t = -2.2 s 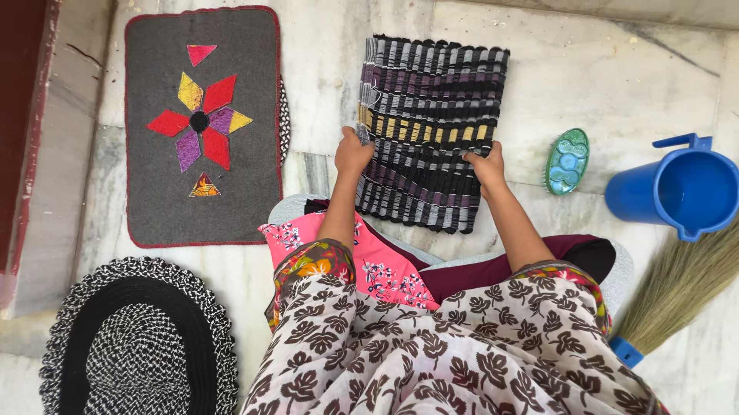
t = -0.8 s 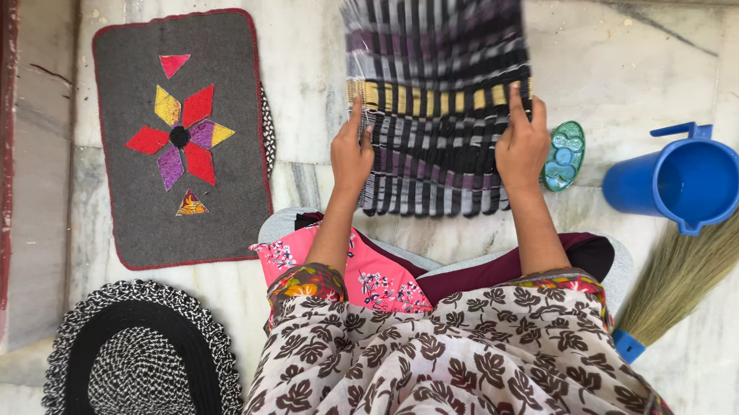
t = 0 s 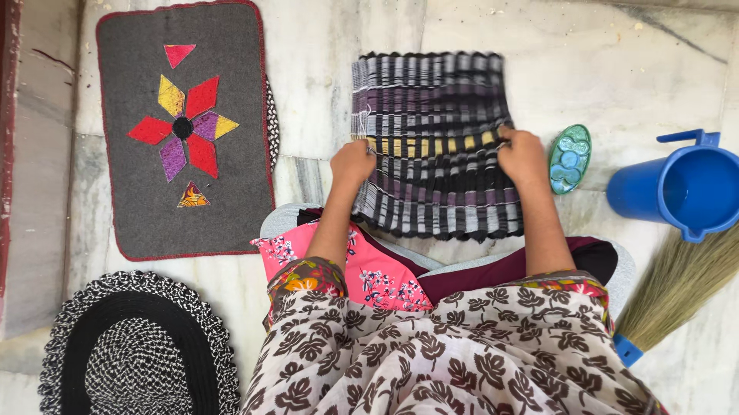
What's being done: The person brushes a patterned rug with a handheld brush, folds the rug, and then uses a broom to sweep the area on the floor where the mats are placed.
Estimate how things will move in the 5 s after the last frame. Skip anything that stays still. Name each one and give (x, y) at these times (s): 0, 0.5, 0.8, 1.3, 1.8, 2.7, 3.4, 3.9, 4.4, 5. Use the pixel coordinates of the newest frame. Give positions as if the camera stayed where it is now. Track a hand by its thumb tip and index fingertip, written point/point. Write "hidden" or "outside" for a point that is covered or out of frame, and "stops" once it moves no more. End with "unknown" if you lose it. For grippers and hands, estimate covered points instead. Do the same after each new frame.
black, grey, purple and yellow striped woven rug: (436, 145) (431, 153) (430, 150) (455, 149) (413, 139) (451, 134) (437, 117) (430, 134) (436, 140) (445, 142)
left hand: (369, 151)/(369, 141) (367, 151)/(363, 153) (374, 165)/(348, 121) (397, 155)/(414, 142) (366, 132)/(372, 124) (420, 177)/(403, 157) (373, 143)/(384, 110) (363, 142)/(365, 106) (367, 144)/(375, 114) (370, 140)/(369, 105)
right hand: (507, 141)/(501, 119) (489, 150)/(495, 144) (482, 161)/(496, 145) (513, 123)/(570, 85) (455, 163)/(449, 138) (508, 155)/(528, 134) (488, 148)/(487, 112) (493, 155)/(487, 127) (501, 149)/(496, 128) (520, 144)/(517, 114)

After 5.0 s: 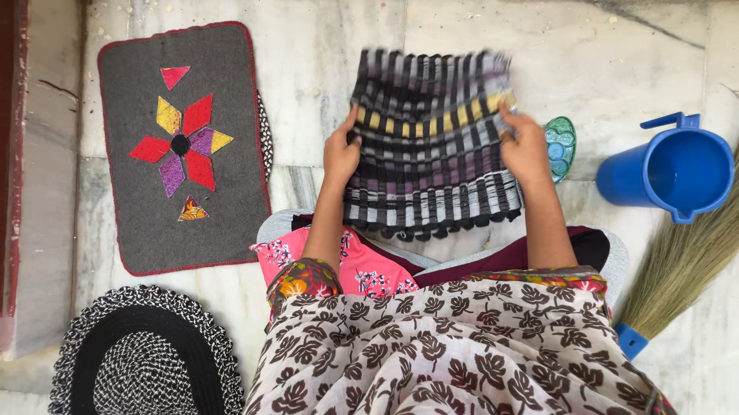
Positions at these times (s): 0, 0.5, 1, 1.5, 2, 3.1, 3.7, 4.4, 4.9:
black, grey, purple and yellow striped woven rug: (432, 138) (441, 105) (414, 133) (406, 151) (410, 149) (416, 139) (417, 113) (396, 118) (397, 116)
left hand: (358, 140)/(355, 105) (393, 143)/(413, 133) (380, 160)/(354, 133) (361, 156)/(346, 134) (358, 152)/(350, 128) (372, 143)/(372, 129) (332, 126)/(315, 113) (412, 197)/(415, 179) (383, 161)/(384, 141)
right hand: (507, 136)/(502, 106) (426, 157)/(432, 108) (454, 142)/(486, 109) (457, 150)/(463, 123) (462, 151)/(461, 122) (466, 132)/(463, 105) (473, 130)/(485, 111) (440, 157)/(457, 130) (426, 149)/(452, 118)

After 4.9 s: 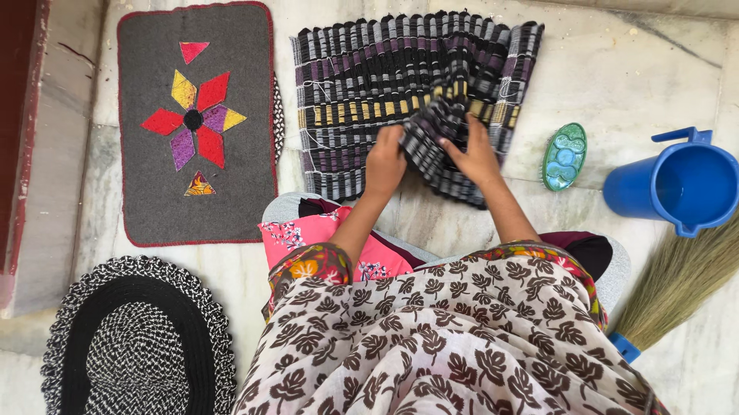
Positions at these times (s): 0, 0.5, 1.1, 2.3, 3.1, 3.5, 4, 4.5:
black, grey, purple and yellow striped woven rug: (416, 106) (421, 104) (425, 74) (436, 87) (426, 96) (428, 99) (423, 101) (421, 101)
left hand: (398, 150)/(401, 130) (452, 179)/(456, 172) (413, 155)/(397, 128) (368, 141)/(365, 131) (375, 170)/(371, 147) (379, 160)/(372, 151) (375, 146)/(378, 152) (388, 139)/(367, 128)
right hand: (440, 143)/(469, 113) (458, 118)/(449, 118) (421, 62)/(414, 54) (410, 193)/(411, 155) (452, 142)/(441, 126) (435, 157)/(423, 138) (410, 183)/(397, 158) (407, 187)/(406, 175)

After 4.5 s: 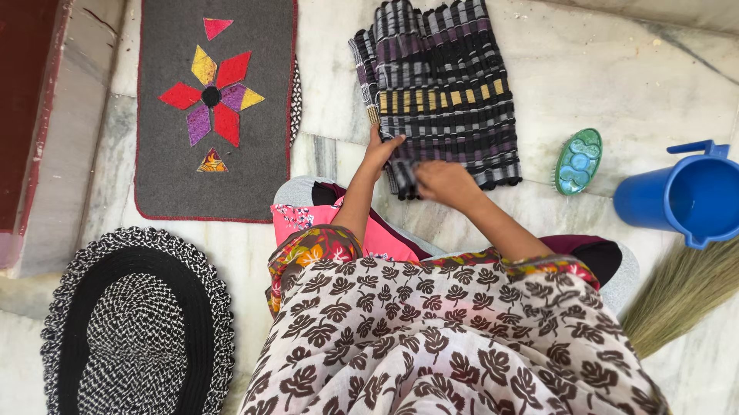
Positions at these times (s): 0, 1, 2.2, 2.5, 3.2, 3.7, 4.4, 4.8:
black, grey, purple and yellow striped woven rug: (440, 98) (459, 75) (459, 88) (456, 134) (437, 134) (430, 128) (434, 121) (474, 90)
left hand: (403, 134)/(380, 122) (395, 106)/(359, 75) (387, 110)/(360, 89) (395, 144)/(371, 116) (376, 121)/(382, 121) (372, 134)/(366, 117) (370, 137)/(358, 119) (385, 127)/(393, 91)
right hand: (419, 185)/(419, 172) (536, 127)/(538, 89) (545, 134)/(540, 118) (547, 131)/(534, 128) (423, 163)/(421, 134) (473, 145)/(494, 116) (464, 153)/(495, 142) (510, 117)/(544, 97)

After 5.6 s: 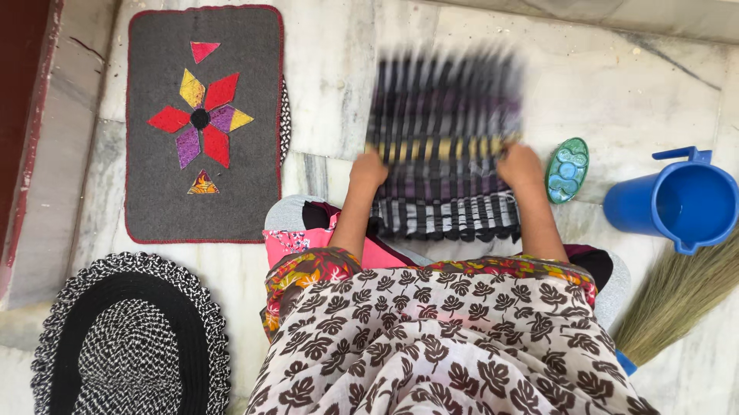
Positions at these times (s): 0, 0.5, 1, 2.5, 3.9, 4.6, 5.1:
black, grey, purple and yellow striped woven rug: (445, 148) (463, 101) (461, 91) (446, 114) (441, 141) (436, 144) (432, 131)
left hand: (377, 170)/(374, 151) (404, 147)/(393, 110) (423, 144)/(395, 118) (389, 149)/(366, 113) (391, 164)/(381, 142) (381, 158)/(367, 125) (386, 169)/(362, 136)
right hand: (502, 157)/(501, 146) (525, 91)/(516, 56) (434, 88)/(412, 80) (494, 145)/(503, 105) (481, 163)/(521, 128) (480, 151)/(494, 117) (477, 160)/(505, 134)

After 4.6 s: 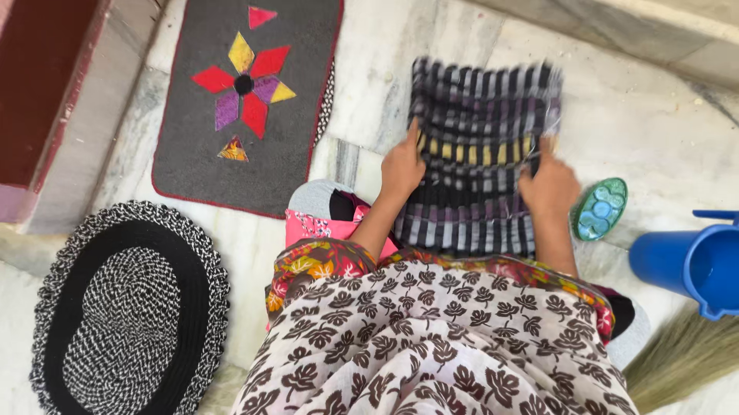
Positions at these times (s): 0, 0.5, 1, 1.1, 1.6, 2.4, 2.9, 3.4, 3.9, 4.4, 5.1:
black, grey, purple and yellow striped woven rug: (480, 154) (475, 141) (472, 142) (473, 141) (440, 120) (214, 261) (166, 333) (187, 328) (168, 335) (138, 339) (138, 339)
left hand: (419, 159)/(412, 123) (420, 171)/(402, 133) (418, 165)/(420, 128) (419, 161)/(428, 131) (399, 131)/(392, 101) (250, 218)/(219, 190) (149, 343)/(100, 339) outside outside (166, 264)/(141, 267) (231, 149)/(211, 144)
right hand: (523, 170)/(545, 138) (514, 177)/(549, 156) (515, 165)/(527, 160) (517, 153)/(532, 145) (461, 77)/(484, 61) (260, 182)/(257, 166) (171, 220)/(154, 205) (291, 200)/(294, 192) (298, 201)/(293, 187) (315, 169)/(342, 160) (294, 134)/(311, 106)

